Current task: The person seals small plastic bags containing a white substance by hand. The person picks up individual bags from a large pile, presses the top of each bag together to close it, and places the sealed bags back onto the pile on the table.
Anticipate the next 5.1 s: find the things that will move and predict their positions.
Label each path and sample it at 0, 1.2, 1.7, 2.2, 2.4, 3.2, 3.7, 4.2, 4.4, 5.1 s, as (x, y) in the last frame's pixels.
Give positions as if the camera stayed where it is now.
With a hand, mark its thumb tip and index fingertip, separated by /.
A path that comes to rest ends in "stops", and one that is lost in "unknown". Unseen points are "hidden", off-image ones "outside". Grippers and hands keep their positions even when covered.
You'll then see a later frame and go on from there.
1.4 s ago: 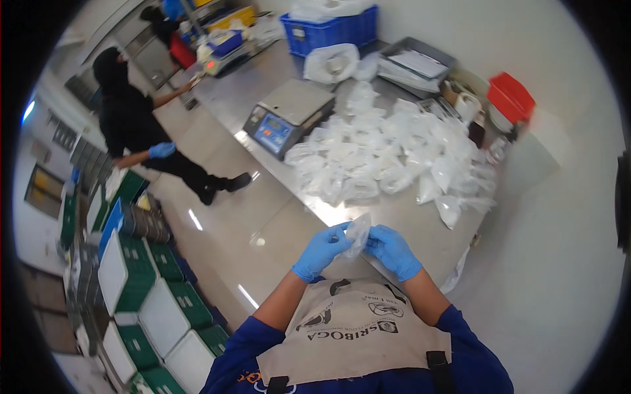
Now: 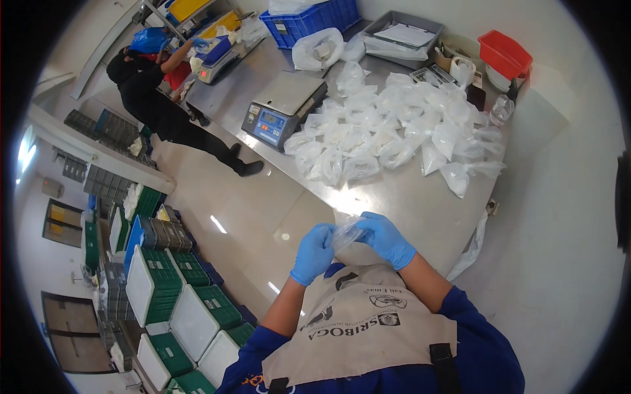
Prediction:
small plastic bag of white powder: (345, 233) (342, 256) (353, 221) (347, 219) (347, 201) (325, 205) (324, 218) (347, 207) (358, 235) (419, 195)
left hand: (328, 244)/(331, 239) (328, 251)/(326, 243) (330, 250)/(333, 245) (345, 216)/(348, 233) (339, 214)/(343, 228) (308, 203)/(312, 195) (325, 210)/(327, 201) (346, 215)/(354, 213) (355, 220)/(364, 214) (415, 215)/(410, 199)
right hand: (360, 224)/(357, 226) (338, 247)/(343, 241) (343, 189)/(357, 190) (316, 183)/(329, 181) (340, 150)/(352, 149) (306, 265)/(296, 270) (326, 219)/(322, 176) (362, 212)/(365, 202) (361, 232)/(358, 224) (440, 232)/(442, 218)

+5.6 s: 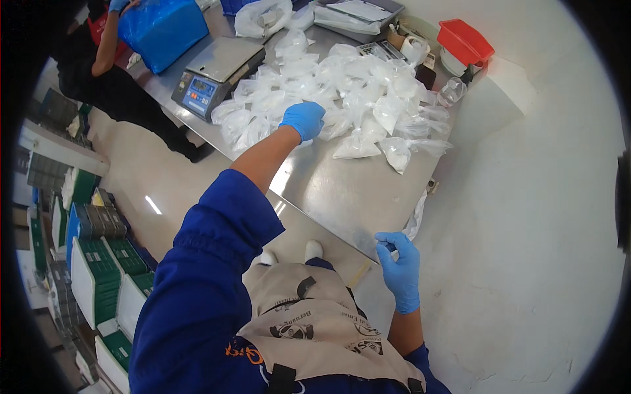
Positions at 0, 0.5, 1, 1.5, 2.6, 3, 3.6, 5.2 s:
small plastic bag of white powder: (303, 136) (278, 216) (176, 331) (185, 335) (200, 332) (193, 335) (174, 348) (250, 270)
left hand: (320, 121)/(317, 117) (265, 216)/(271, 216) (182, 345)/(181, 346) (184, 338)/(175, 334) (202, 334)/(203, 328) (194, 335)/(188, 325) (183, 337)/(178, 327) (248, 253)/(246, 249)
right hand: (381, 247)/(381, 237) (321, 228)/(316, 217) (183, 320)/(181, 311) (192, 324)/(185, 320) (214, 314)/(207, 306) (207, 310)/(202, 302) (186, 340)/(177, 338) (288, 271)/(289, 268)

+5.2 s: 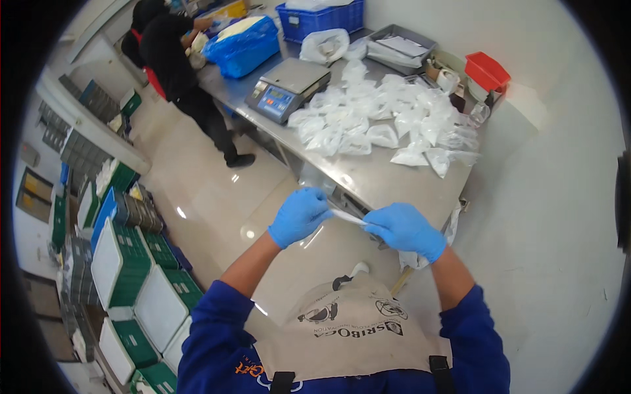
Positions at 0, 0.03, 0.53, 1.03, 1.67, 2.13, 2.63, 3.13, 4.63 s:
small plastic bag of white powder: (346, 217) (353, 206) (430, 181) (441, 147) (415, 162) (418, 147) stops
small plastic bag of white powder: (382, 136) (382, 136) (382, 136) (382, 136) (382, 136) (388, 140) (380, 131) (339, 129) (362, 122)
left hand: (334, 215)/(329, 215) (341, 200)/(338, 200) (408, 182)/(411, 181) (417, 166)/(419, 163) (406, 187)/(410, 182) (379, 131)/(378, 128) (379, 121)/(380, 122) (328, 124)/(329, 115) (347, 132)/(347, 124)
right hand: (369, 230)/(368, 229) (368, 226)/(367, 226) (417, 192)/(421, 166) (431, 167)/(436, 150) (428, 143)/(429, 139) (410, 195)/(411, 193) (401, 139)/(402, 132) (354, 129)/(351, 117) (380, 119)/(376, 113)

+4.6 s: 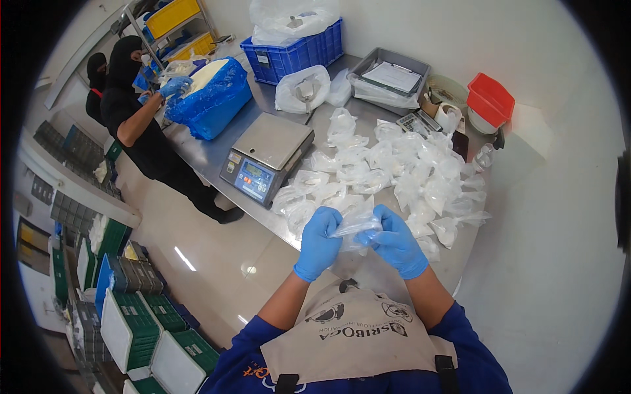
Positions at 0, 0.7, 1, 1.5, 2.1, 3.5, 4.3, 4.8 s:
small plastic bag of white powder: (355, 230) (359, 247) (351, 248) (347, 247) (382, 236) (367, 261) (366, 226) (392, 260)
left hand: (337, 237)/(336, 228) (352, 253)/(353, 236) (350, 249)/(344, 236) (342, 241)/(338, 234) (350, 255)/(351, 246) (378, 237)/(383, 230) (359, 232)/(363, 238) (389, 248)/(394, 246)
right hand: (377, 237)/(371, 223) (364, 224)/(360, 224) (356, 235)/(347, 228) (348, 251)/(349, 245) (410, 202)/(415, 202) (379, 232)/(376, 228) (368, 220)/(371, 213) (389, 224)/(390, 224)

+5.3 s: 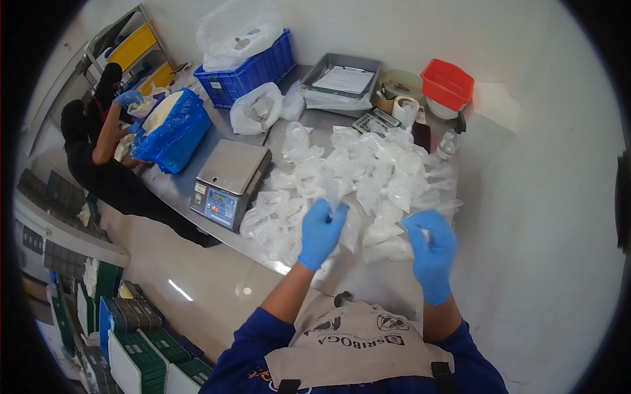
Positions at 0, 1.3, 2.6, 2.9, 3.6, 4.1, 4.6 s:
small plastic bag of white powder: (349, 230) (376, 237) stops
small plastic bag of white powder: hidden (328, 252) (356, 308) (311, 333) (307, 314) (345, 312) (381, 309)
left hand: (342, 212)/(339, 206) (324, 238)/(320, 236) (343, 298)/(340, 295) (313, 320)/(311, 316) (302, 318)/(298, 312) (336, 299)/(332, 298) (369, 289)/(358, 273)
right hand: (410, 228)/(407, 223) (445, 277)/(442, 274) (355, 269)/(351, 266) (314, 304)/(312, 302) (322, 285)/(321, 279) (351, 296)/(349, 288) (377, 291)/(379, 280)

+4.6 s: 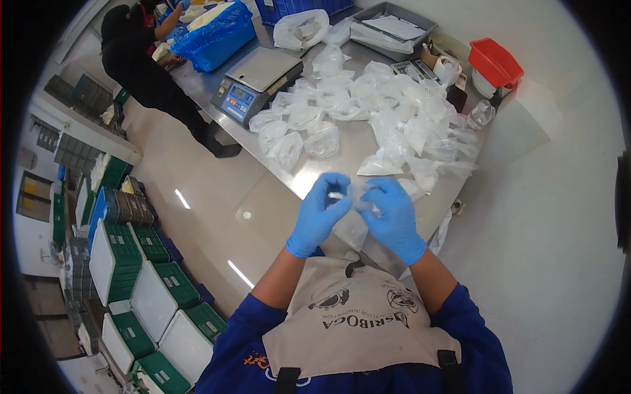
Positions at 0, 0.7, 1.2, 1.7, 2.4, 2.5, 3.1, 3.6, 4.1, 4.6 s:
small plastic bag of white powder: (353, 217) (369, 201) (415, 148) (377, 190) (361, 185) (364, 185) (372, 222) (410, 191) (410, 191) hidden
small plastic bag of white powder: (321, 141) (321, 141) (321, 141) (321, 141) (321, 141) (321, 141) (321, 141) (321, 141) (322, 136) (369, 168)
left hand: (351, 200)/(346, 182) (387, 189)/(389, 167) (383, 182)/(377, 187) (340, 177)/(339, 175) (353, 182)/(358, 178) (356, 189)/(362, 181) (358, 207)/(365, 209) (334, 158)/(332, 147) (320, 130)/(314, 125) (361, 156)/(364, 159)
right hand: (360, 209)/(365, 197) (363, 157)/(365, 150) (458, 92)/(464, 97) (404, 199)/(388, 189) (373, 182)/(378, 150) (374, 179)/(377, 147) (361, 186)/(357, 182) (415, 148)/(415, 148) (448, 187)/(447, 184) (378, 176)/(375, 167)

